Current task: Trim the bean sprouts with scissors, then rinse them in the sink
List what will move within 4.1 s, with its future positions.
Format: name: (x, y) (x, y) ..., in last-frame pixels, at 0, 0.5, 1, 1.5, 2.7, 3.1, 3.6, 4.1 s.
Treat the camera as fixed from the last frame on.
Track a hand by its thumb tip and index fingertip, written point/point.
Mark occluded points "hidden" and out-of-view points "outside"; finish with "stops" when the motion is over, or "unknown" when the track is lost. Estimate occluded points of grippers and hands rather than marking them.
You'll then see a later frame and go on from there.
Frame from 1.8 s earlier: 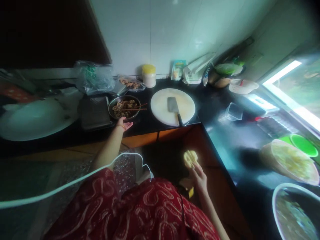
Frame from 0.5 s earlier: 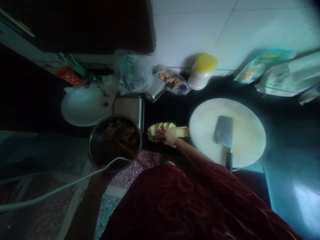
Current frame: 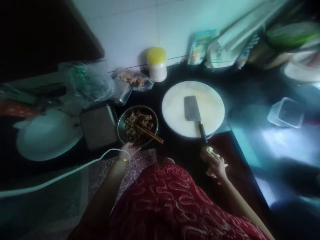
metal bowl of meat with chopsticks: (138, 127) (136, 114) (136, 114) hidden hidden hidden hidden hidden
yellow dishcloth: (210, 157) (212, 220) outside outside outside outside outside outside
left hand: (132, 144)/(136, 139) (136, 124)/(142, 125) (189, 183)/(192, 183) outside outside outside unknown

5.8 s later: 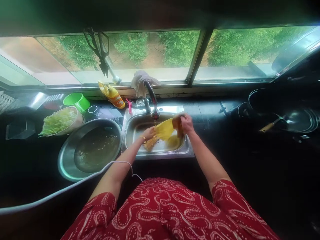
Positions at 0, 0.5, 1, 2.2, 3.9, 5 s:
yellow dishcloth: (167, 129) (178, 127) (174, 122) (154, 128) (160, 130) (157, 129)
pair of thin wooden chopsticks: hidden (147, 126) (153, 129) hidden hidden hidden
left hand: (154, 135)/(157, 130) (141, 135)/(142, 132) (155, 127)/(157, 127) (155, 129)/(154, 127) (152, 114)/(153, 115) (150, 123)/(150, 119)
right hand: (181, 117)/(178, 118) (183, 122)/(182, 122) (178, 118)/(177, 119) (160, 115)/(161, 113) (164, 123)/(165, 121) (164, 126)/(162, 127)

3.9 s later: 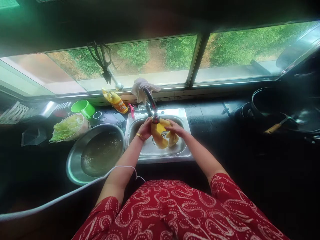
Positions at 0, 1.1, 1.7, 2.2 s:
left hand: (153, 118)/(154, 119) (152, 127)/(152, 123) (155, 128)/(154, 131) (158, 131)/(159, 131)
right hand: (165, 127)/(166, 124) (166, 130)/(164, 130) (171, 112)/(171, 113) (170, 109)/(170, 111)

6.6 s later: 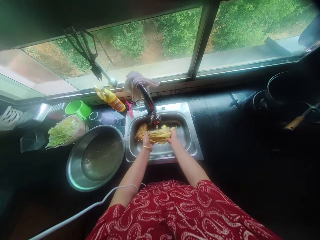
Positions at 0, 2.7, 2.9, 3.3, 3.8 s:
left hand: (148, 131)/(153, 134) (163, 134)/(160, 128) (158, 131)/(159, 131) (161, 132)/(165, 133) (163, 138)/(164, 135)
right hand: (166, 128)/(164, 128) (171, 124)/(163, 128) (164, 122)/(164, 123) (166, 123)/(160, 125) (159, 130)/(158, 128)

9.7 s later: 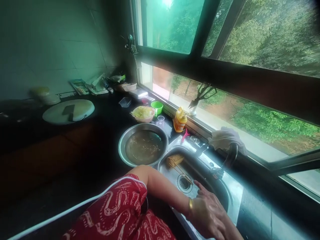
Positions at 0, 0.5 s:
right hand: (195, 186)/(192, 184) (187, 191)/(189, 198)

